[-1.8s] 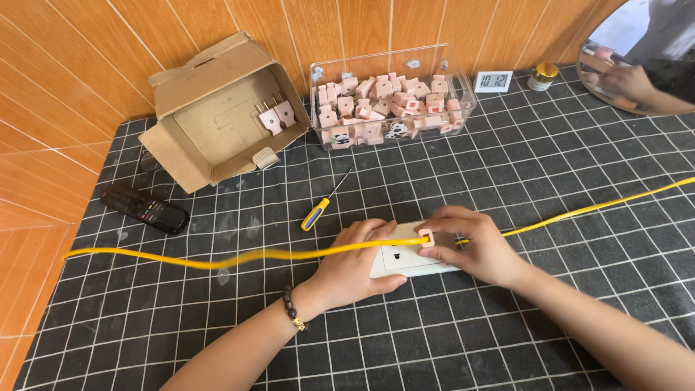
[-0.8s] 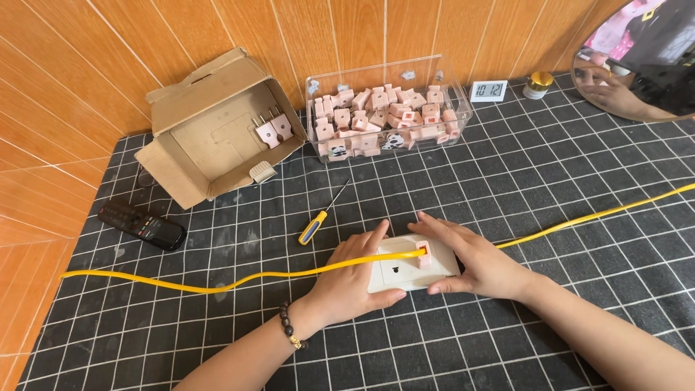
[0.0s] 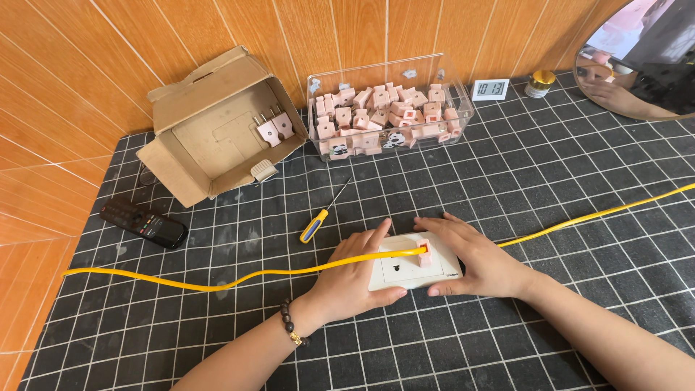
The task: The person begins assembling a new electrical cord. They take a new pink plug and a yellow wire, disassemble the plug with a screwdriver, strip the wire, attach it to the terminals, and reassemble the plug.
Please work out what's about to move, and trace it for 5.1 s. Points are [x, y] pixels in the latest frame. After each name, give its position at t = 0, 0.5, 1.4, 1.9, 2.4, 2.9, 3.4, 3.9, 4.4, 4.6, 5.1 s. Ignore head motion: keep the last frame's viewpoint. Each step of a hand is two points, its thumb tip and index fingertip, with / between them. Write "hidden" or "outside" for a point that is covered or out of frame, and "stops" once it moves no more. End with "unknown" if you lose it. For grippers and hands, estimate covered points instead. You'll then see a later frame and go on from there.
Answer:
left hand: [402, 294]/[389, 224] [400, 293]/[392, 224] [402, 295]/[398, 234] [401, 296]/[398, 233] [402, 296]/[398, 234] [402, 296]/[398, 234] [401, 295]/[398, 232] [403, 295]/[398, 234] [403, 295]/[399, 234] [401, 293]/[394, 226] [401, 295]/[397, 228]

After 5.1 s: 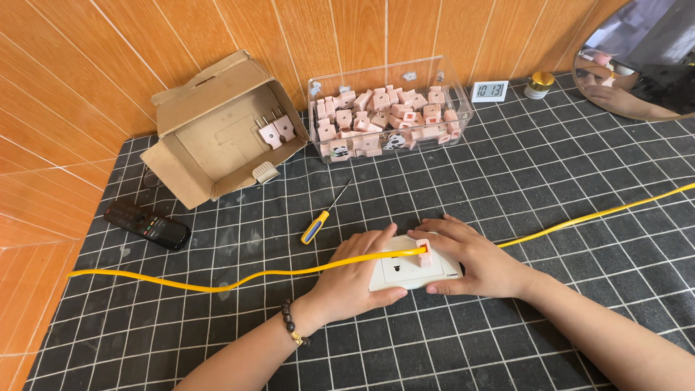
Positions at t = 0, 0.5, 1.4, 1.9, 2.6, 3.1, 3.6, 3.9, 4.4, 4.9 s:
white power socket box: [414, 263] [414, 263] [414, 263] [414, 263] [414, 263] [415, 263] [424, 244] [523, 161] [530, 165] [532, 163]
pink plug housing: [424, 254] [424, 254] [424, 254] [424, 254] [424, 254] [422, 256] [417, 265] [406, 241] [392, 227] [404, 222]
yellow plug cord: [247, 278] [247, 278] [247, 278] [247, 278] [247, 278] [247, 283] [242, 308] [238, 298] [225, 281] [234, 279]
left hand: [400, 295]/[397, 228] [401, 293]/[393, 226] [401, 293]/[394, 226] [400, 294]/[394, 227] [402, 294]/[399, 237] [409, 301]/[418, 268] [409, 317]/[427, 286] [412, 300]/[414, 255] [399, 280]/[397, 232] [409, 287]/[413, 246]
right hand: [424, 294]/[411, 234] [427, 293]/[420, 219] [427, 294]/[422, 217] [426, 295]/[422, 215] [425, 295]/[422, 216] [425, 298]/[422, 214] [433, 282]/[441, 209] [509, 181]/[589, 124] [509, 187]/[577, 146] [409, 223]/[392, 230]

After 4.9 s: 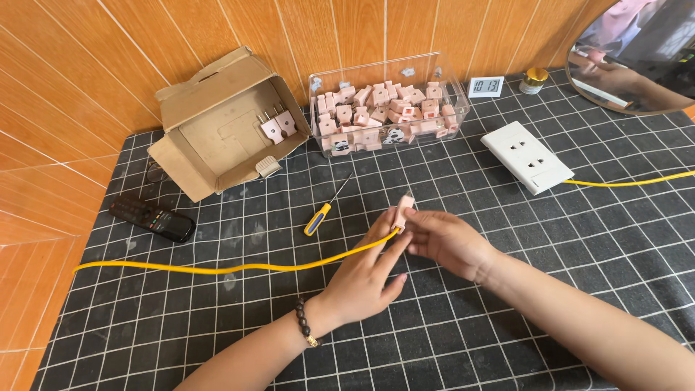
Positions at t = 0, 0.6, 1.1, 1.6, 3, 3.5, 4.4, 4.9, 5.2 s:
pink plug housing: [403, 212] [428, 204] [430, 208] [428, 207] [423, 210] stops
yellow plug cord: [241, 267] [257, 258] [263, 255] [265, 253] [261, 254] [261, 254] stops
yellow and blue screwdriver: [325, 209] [326, 205] [380, 217] [375, 225] [363, 224] stops
left hand: [408, 274]/[412, 234] [324, 227]/[324, 199] [376, 230]/[380, 213] [370, 237]/[373, 222] [351, 215]/[362, 222] [359, 223]/[366, 203] [356, 214]/[362, 210] [354, 215]/[362, 221] [357, 212]/[362, 212]
right hand: [408, 212]/[392, 220] [439, 195]/[405, 195] [441, 197]/[406, 201] [439, 197]/[408, 202] [423, 206]/[409, 212] [425, 207]/[411, 203] stops

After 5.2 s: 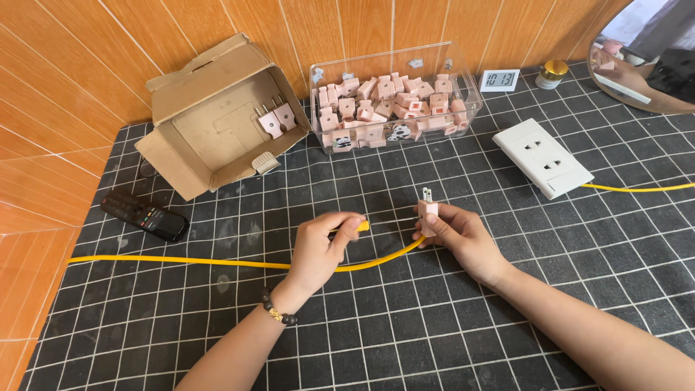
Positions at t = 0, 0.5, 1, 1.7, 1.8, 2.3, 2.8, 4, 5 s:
yellow and blue screwdriver: [363, 226] [362, 229] [363, 221] [362, 223] [362, 223] [363, 228] [359, 226] [368, 239] [387, 269]
left hand: [358, 216]/[364, 216] [357, 219]/[362, 228] [360, 225]/[366, 208] [365, 230]/[365, 212] [361, 225]/[366, 214] [357, 219]/[364, 226] [361, 228]/[364, 219] [369, 244]/[375, 231] [378, 268]/[385, 258]
right hand: [428, 214]/[413, 210] [426, 216]/[412, 210] [428, 215]/[413, 210] [425, 214]/[411, 209] [424, 213]/[410, 209] [422, 214]/[410, 210] [431, 205]/[419, 207] [432, 207]/[421, 208] [432, 208]/[428, 203]

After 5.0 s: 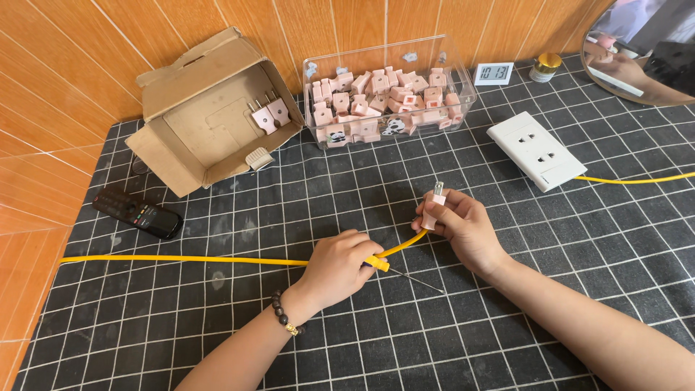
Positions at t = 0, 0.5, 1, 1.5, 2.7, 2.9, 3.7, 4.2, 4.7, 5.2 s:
pink plug housing: [433, 210] [433, 212] [435, 213] [438, 211] [437, 202] [441, 209] [476, 176] stops
pink ribbed plug half-shell: hidden hidden hidden hidden [449, 228] [456, 238] [484, 222] [502, 212] stops
yellow and blue screwdriver: [382, 265] [383, 266] [383, 266] [385, 266] [384, 266] [381, 264] [372, 251] [373, 253] [372, 256] [378, 264]
left hand: [373, 264]/[379, 255] [374, 266]/[381, 255] [373, 266]/[381, 255] [374, 266]/[382, 254] [374, 265]/[381, 254] [372, 266]/[381, 253] [367, 254]/[372, 236] [369, 255]/[374, 239] [368, 257]/[374, 242] [369, 265]/[377, 251]
right hand: [426, 204]/[422, 198] [424, 204]/[422, 199] [422, 203]/[420, 200] [432, 194]/[423, 193] [442, 186]/[439, 175] [447, 178]/[434, 178] [450, 226]/[439, 216] [416, 227]/[410, 221] [428, 191]/[425, 195] [435, 199]/[432, 194]

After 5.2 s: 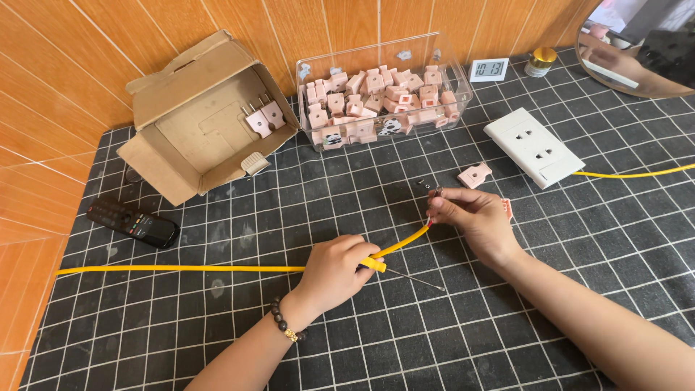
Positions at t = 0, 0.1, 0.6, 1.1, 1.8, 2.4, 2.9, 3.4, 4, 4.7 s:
yellow and blue screwdriver: [379, 266] [379, 264] [366, 232] [368, 235] [369, 233] [365, 229] [364, 230] [363, 235] [384, 261] [386, 262]
left hand: [370, 267]/[377, 253] [373, 265]/[381, 245] [366, 236]/[371, 225] [366, 234]/[373, 227] [363, 238]/[373, 228] [367, 235]/[370, 217] [360, 223]/[367, 222] [355, 225]/[360, 239] [381, 261]/[381, 255] [381, 263]/[383, 256]
right hand: [433, 199]/[431, 193] [436, 199]/[430, 192] [438, 204]/[430, 196] [434, 208]/[425, 202] [430, 209]/[424, 202] [426, 212]/[420, 208] [426, 212]/[421, 208] [426, 210]/[421, 204] [437, 198]/[428, 193] [430, 213]/[413, 209]

